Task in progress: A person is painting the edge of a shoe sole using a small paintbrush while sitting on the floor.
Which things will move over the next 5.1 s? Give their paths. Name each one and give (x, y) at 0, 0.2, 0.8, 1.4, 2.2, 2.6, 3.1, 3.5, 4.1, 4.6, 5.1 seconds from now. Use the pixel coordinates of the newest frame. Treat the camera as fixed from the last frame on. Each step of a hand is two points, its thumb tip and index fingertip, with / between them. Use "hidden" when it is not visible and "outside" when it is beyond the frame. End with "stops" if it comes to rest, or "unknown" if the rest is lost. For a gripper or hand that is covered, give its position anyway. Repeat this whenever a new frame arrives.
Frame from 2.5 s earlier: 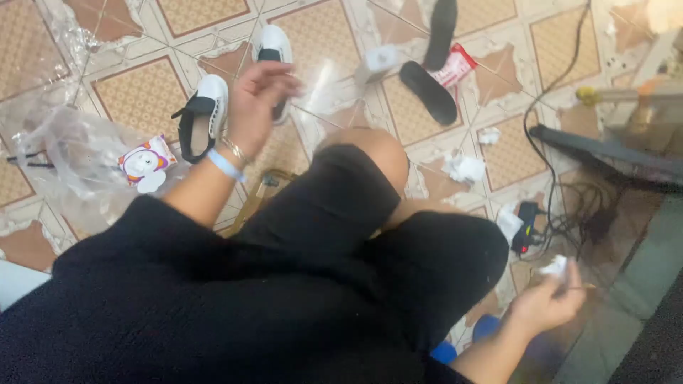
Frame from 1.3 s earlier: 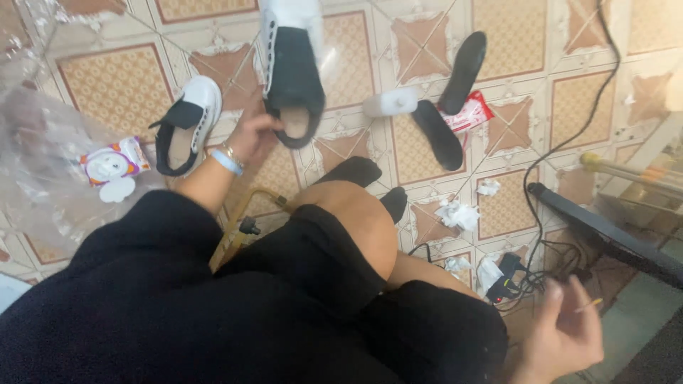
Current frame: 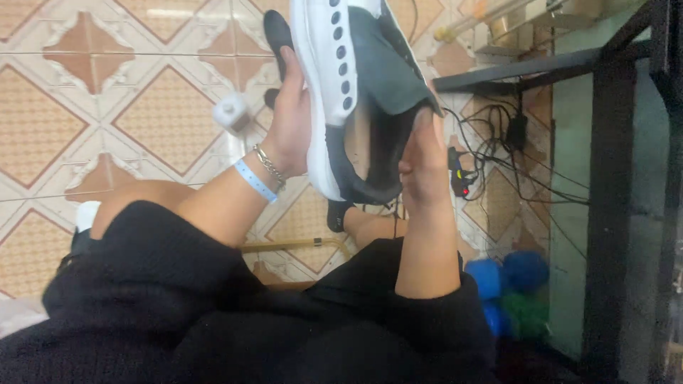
black and white sneaker: (357, 96) (380, 124) (357, 115) (334, 68) (315, 70) (299, 45) (331, 107) (355, 92) (385, 54) (409, 142) (401, 177)
small blue paintbrush: (397, 213) (439, 169) (476, 147) (548, 154) (539, 174) (559, 191) (557, 187) (483, 165) (522, 181) (546, 184) (567, 151)
left hand: (287, 46)/(359, 42) (318, 65)/(372, 73) (297, 97)/(356, 93) (268, 58)/(325, 66) (234, 35)/(309, 47) (232, 46)/(293, 15) (360, 60)/(382, 69) outside (303, 118)/(362, 60) (349, 74)/(361, 77) (357, 217)/(378, 134)
right hand: (421, 112)/(425, 77) (479, 93)/(478, 86) (520, 116)/(548, 116) (542, 116)/(535, 82) (506, 124)/(545, 127) (520, 133)/(544, 144) (529, 135)/(558, 147) (481, 126)/(469, 111) (521, 127)/(475, 72) (469, 148)/(574, 91) (513, 128)/(525, 93)

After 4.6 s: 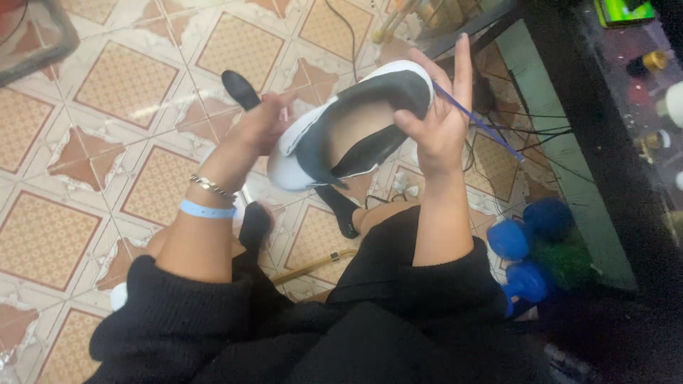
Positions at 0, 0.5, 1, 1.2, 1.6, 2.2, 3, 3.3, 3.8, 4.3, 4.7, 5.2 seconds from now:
black and white sneaker: (350, 128) (360, 161) (356, 153) (348, 153) (367, 164) (420, 203) (436, 207) (438, 204) (443, 192) (359, 144) (311, 167) (317, 167)
small blue paintbrush: (475, 121) (492, 90) (474, 90) (556, 140) (655, 201) outside outside outside outside (556, 139) (465, 148) (450, 145)
left hand: (279, 90)/(300, 93) (327, 203)/(330, 134) (346, 175)/(350, 159) (340, 165)/(353, 153) (357, 185)/(363, 164) (404, 209)/(414, 180) (422, 211)/(435, 181) (427, 210)/(441, 180) (423, 193)/(454, 175) (315, 163)/(357, 125) (264, 189)/(306, 139) (273, 189)/(312, 134)
right hand: (398, 114)/(466, 39) (436, 87)/(444, 58) (462, 63)/(461, 52) (540, 89)/(551, 55) outside/(651, 171) outside outside outside outside (550, 123)/(552, 123) (430, 121)/(452, 139) (410, 126)/(438, 141)

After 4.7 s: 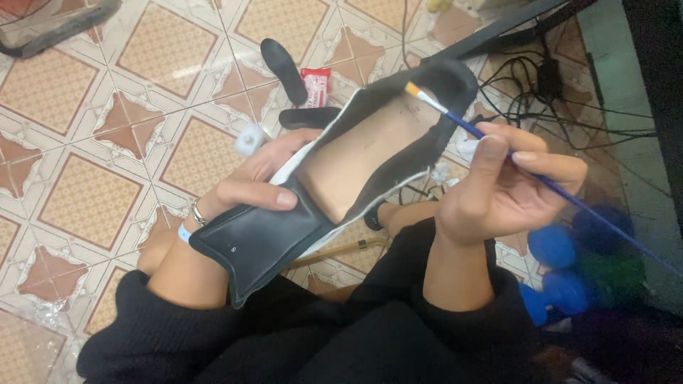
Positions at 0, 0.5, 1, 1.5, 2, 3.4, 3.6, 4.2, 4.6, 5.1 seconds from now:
black and white sneaker: (344, 176) (350, 176) (347, 175) (347, 175) (349, 174) (361, 156) stops
small blue paintbrush: (539, 176) (518, 168) (510, 167) (517, 165) (510, 170) (524, 168) (521, 165) (522, 164) (524, 162) (520, 167)
left hand: (290, 201)/(340, 140) (300, 201)/(347, 135) (296, 201)/(345, 133) (295, 202)/(343, 132) (298, 202)/(348, 132) (314, 210)/(332, 123) (316, 209)/(331, 120) stops
right hand: (496, 136)/(522, 162) (469, 138)/(502, 161) (464, 138)/(496, 157) (473, 131)/(504, 153) (462, 145)/(497, 161) (499, 142)/(523, 161) (495, 143)/(519, 160) (490, 140)/(515, 157) (486, 131)/(513, 151) (486, 144)/(513, 161)

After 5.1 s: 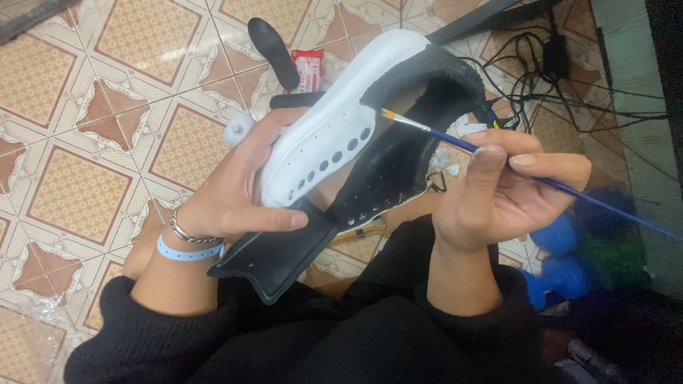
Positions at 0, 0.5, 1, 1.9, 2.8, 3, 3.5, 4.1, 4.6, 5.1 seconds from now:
black and white sneaker: (354, 157) (353, 155) (352, 154) (350, 156) (350, 158) (351, 158) (348, 162) (394, 196) (430, 224) (426, 222)
small blue paintbrush: (530, 174) (532, 172) (528, 183) (519, 223) (531, 214) (516, 225) (547, 221) outside outside outside
left hand: (305, 220)/(319, 114) (304, 218)/(319, 113) (303, 218)/(320, 114) (301, 218)/(323, 117) (302, 217)/(324, 118) (301, 217)/(325, 118) (304, 215)/(324, 121) (359, 222)/(396, 160) (402, 243)/(436, 190) (400, 239)/(433, 186)
right hand: (492, 147)/(523, 166) (493, 136)/(523, 159) (480, 150)/(514, 172) (453, 158)/(482, 189) (470, 143)/(495, 174) (455, 152)/(483, 183) (493, 151)/(519, 185) outside outside outside

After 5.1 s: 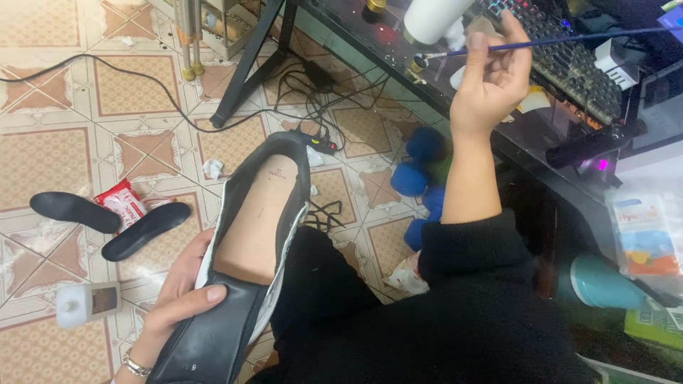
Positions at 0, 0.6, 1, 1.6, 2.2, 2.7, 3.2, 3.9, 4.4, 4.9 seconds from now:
black and white sneaker: (243, 256) (240, 246) (160, 253) (171, 250) stops
small blue paintbrush: (546, 43) (427, 92) (300, 117) (263, 161) (258, 167) (254, 170) (260, 169) (262, 176) (257, 171) (260, 183)
left hand: (222, 286)/(236, 226) (213, 277)/(231, 225) (132, 300)/(171, 223) (154, 289)/(148, 240) (154, 295)/(143, 241) (158, 295)/(140, 241) (161, 296)/(139, 243) (168, 294)/(133, 237) stops
right hand: (480, 37)/(505, 18) (427, 86)/(441, 75) (268, 105)/(280, 108) (208, 149)/(234, 162) (204, 153)/(221, 165) (196, 156)/(214, 165) (203, 153)/(220, 164) (203, 156)/(218, 170) (196, 158)/(209, 165) (202, 159)/(215, 173)

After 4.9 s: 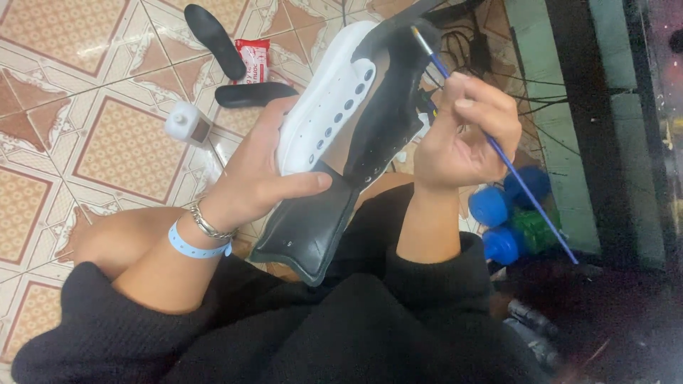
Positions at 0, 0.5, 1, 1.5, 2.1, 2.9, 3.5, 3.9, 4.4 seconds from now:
black and white sneaker: (341, 141) (341, 141) (343, 142) (341, 143) (339, 141) (343, 161) (357, 173) (356, 171) (376, 171)
small blue paintbrush: (494, 144) (489, 142) (488, 146) (502, 148) (517, 145) outside outside outside outside
left hand: (329, 179)/(312, 108) (329, 179)/(311, 103) (330, 181)/(311, 105) (330, 178)/(310, 106) (328, 177)/(312, 106) (324, 188)/(326, 115) (340, 198)/(355, 130) (337, 194)/(352, 132) (353, 202)/(355, 126)
right hand: (452, 82)/(461, 105) (447, 77)/(456, 96) (446, 83)/(456, 103) (466, 79)/(471, 97) (478, 77)/(482, 99) outside outside outside outside

